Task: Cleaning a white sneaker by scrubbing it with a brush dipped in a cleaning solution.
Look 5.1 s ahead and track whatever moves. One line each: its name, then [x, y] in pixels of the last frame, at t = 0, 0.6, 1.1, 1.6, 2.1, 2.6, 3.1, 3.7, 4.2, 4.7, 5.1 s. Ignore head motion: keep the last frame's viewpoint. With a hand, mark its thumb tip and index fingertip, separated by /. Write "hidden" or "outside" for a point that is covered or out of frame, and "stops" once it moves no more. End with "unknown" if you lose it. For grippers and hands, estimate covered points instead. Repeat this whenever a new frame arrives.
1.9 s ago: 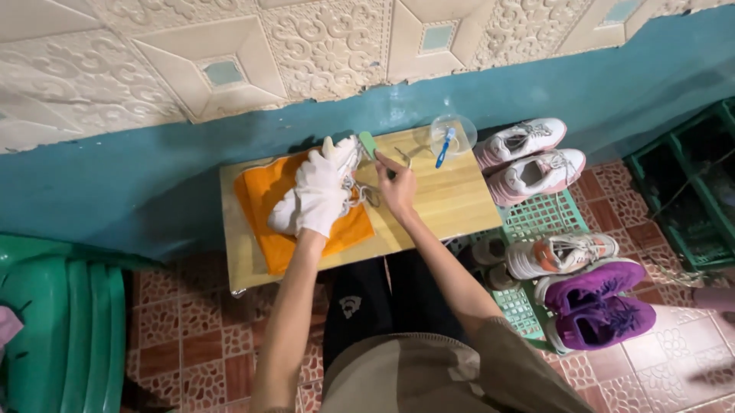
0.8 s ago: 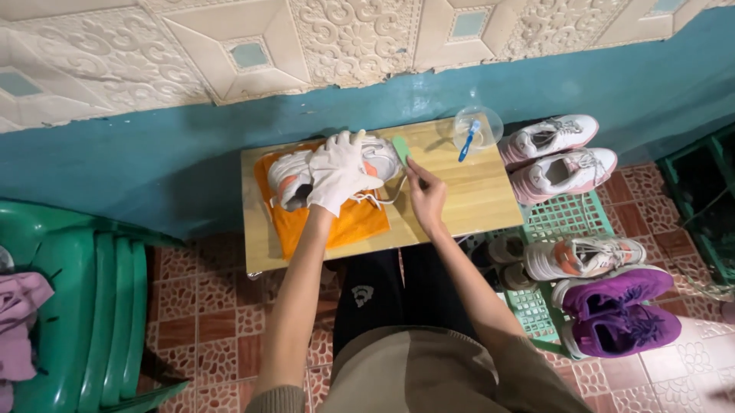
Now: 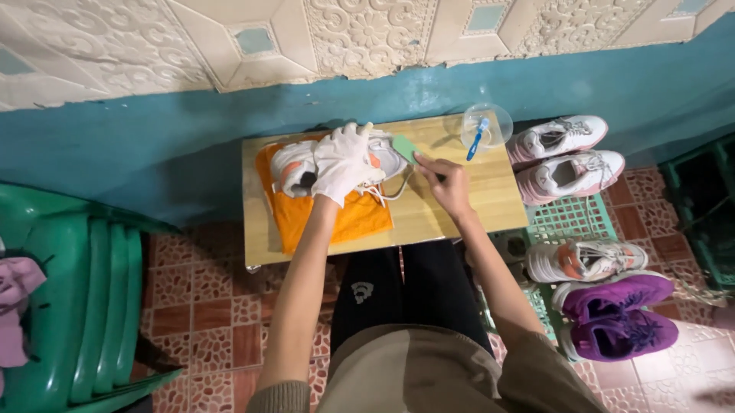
white sneaker with orange accents: [338, 164] [336, 163] [337, 164] [338, 164] [337, 165] [337, 183] [338, 168] [338, 169] [337, 174] [341, 186] [340, 190]
green scrub brush: [411, 153] [421, 165] [420, 163] [417, 161] [411, 156] [415, 173] [409, 162] [418, 163] [414, 164] [407, 173] [406, 172]
left hand: [381, 175]/[368, 125] [382, 180]/[369, 125] [382, 180]/[370, 125] [383, 182]/[370, 126] [381, 180]/[368, 127] [371, 196]/[367, 151] [396, 176]/[384, 140] [373, 183]/[374, 171] [379, 176]/[372, 168] [380, 155]/[369, 167] [385, 130]/[381, 134]
right hand: [416, 168]/[412, 156] [428, 177]/[423, 166] [426, 176]/[421, 164] [426, 175]/[421, 164] [419, 172]/[414, 159] [424, 189]/[421, 176] [416, 179]/[415, 165] [423, 179]/[424, 165] [419, 180]/[419, 166] [411, 186]/[410, 172] [412, 186]/[412, 172]

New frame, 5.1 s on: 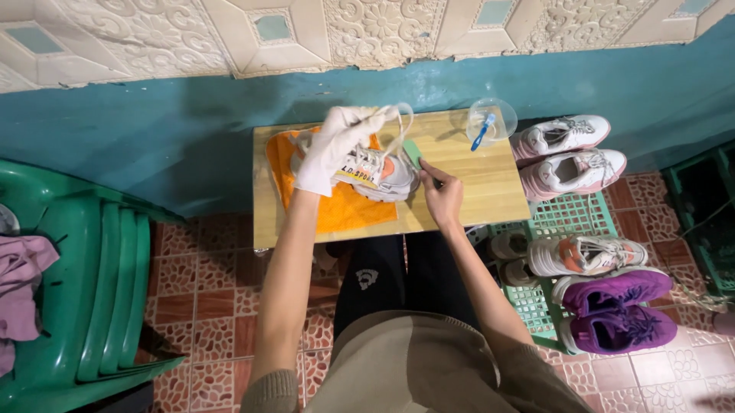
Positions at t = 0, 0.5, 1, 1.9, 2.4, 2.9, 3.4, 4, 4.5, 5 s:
green scrub brush: [416, 159] [423, 157] [429, 154] [422, 150] [419, 148] [416, 151] [415, 149] [415, 154] [418, 147] [419, 146]
left hand: [400, 110]/[395, 116] [318, 123]/[312, 113] [378, 197]/[399, 148] [394, 177]/[391, 139] [402, 152]/[395, 149] [400, 155]/[391, 156] stops
right hand: [421, 174]/[421, 160] [428, 169]/[429, 155] [435, 169]/[436, 156] [422, 166]/[422, 154] [415, 164]/[417, 152] [412, 167]/[414, 153] [412, 166]/[413, 152] [416, 170]/[416, 158] [419, 163]/[420, 151] [417, 162]/[418, 151]

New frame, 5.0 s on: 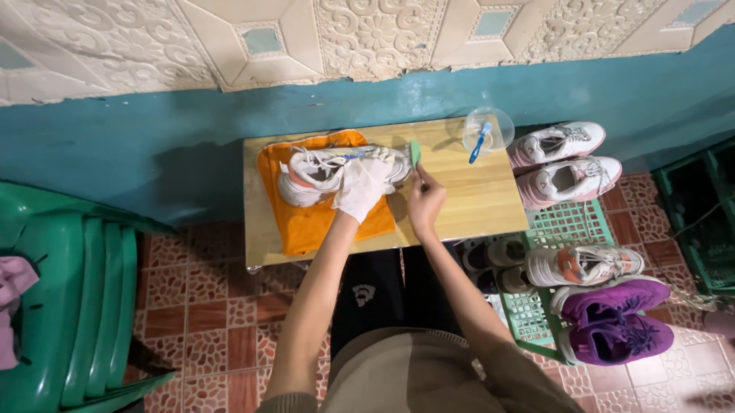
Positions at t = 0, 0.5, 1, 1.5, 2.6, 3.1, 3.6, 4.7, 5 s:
green scrub brush: [416, 159] [415, 161] [428, 189] [418, 190] [415, 183] [417, 182] [422, 179] [421, 176] [415, 167]
left hand: [391, 169]/[386, 171] [392, 172]/[388, 159] [391, 194]/[388, 174] [387, 199]/[390, 166] [395, 202]/[391, 176] [393, 197]/[386, 181] stops
right hand: [414, 175]/[415, 164] [413, 176]/[415, 162] [435, 195]/[435, 186] [429, 191]/[432, 187] [424, 179]/[428, 175] [426, 181]/[430, 175] [430, 178]/[434, 171] [428, 185]/[430, 182] [421, 175]/[421, 173]

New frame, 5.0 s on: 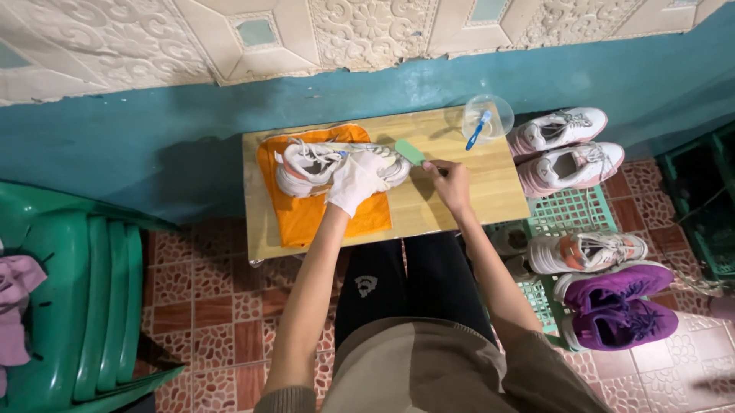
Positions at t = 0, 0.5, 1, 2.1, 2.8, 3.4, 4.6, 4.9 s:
green scrub brush: [416, 157] [420, 157] [414, 162] [489, 115] [509, 118] [415, 166] [406, 162] [405, 153]
left hand: [394, 185]/[391, 167] [399, 181]/[397, 153] [386, 195]/[380, 147] [398, 178]/[390, 161] [394, 158]/[387, 139] [393, 150]/[385, 141] stops
right hand: [422, 165]/[422, 163] [428, 166]/[424, 172] [424, 170]/[416, 177] [498, 122]/[497, 119] [511, 133]/[514, 125] [423, 182]/[421, 167] [408, 180]/[409, 170] [409, 169]/[409, 159]

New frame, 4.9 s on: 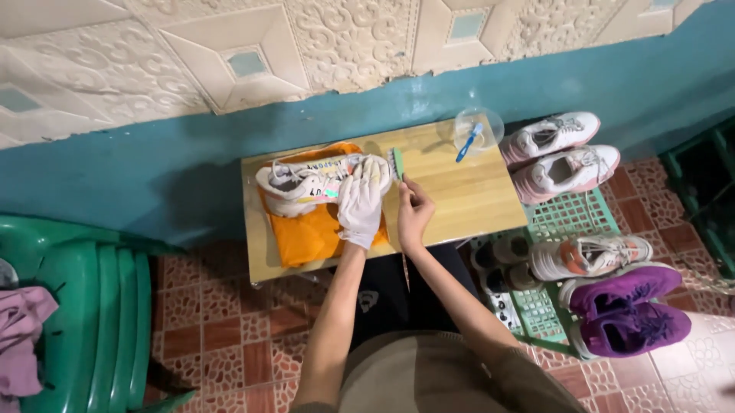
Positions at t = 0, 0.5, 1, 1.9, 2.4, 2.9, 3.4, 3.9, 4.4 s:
left hand: [387, 169]/[377, 164] [383, 171]/[375, 166] [386, 171]/[376, 162] [383, 172]/[373, 165] [382, 172]/[372, 163] [379, 172]/[371, 168] [376, 174]/[371, 164] [373, 176]/[370, 164] [381, 173]/[372, 163]
right hand: [403, 185]/[403, 176] [404, 184]/[404, 174] [402, 193]/[402, 182] [400, 187]/[400, 178] [400, 190]/[400, 179] [397, 189]/[398, 179] [398, 188]/[399, 179] [398, 187]/[399, 178] [397, 201]/[398, 192]

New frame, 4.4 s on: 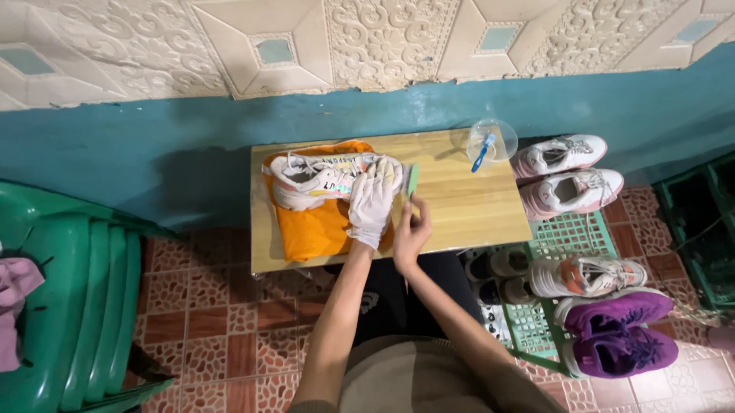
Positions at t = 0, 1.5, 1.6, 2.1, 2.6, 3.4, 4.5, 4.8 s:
green scrub brush: [411, 186] [409, 190] [406, 203] [414, 178] [410, 164] [395, 155] [393, 153] [411, 165]
right hand: [409, 204]/[410, 196] [408, 210]/[410, 202] [405, 223]/[405, 214] [419, 191]/[417, 181] [424, 165]/[418, 163] [407, 154]/[404, 155] [405, 152]/[403, 152] [422, 164]/[418, 165]

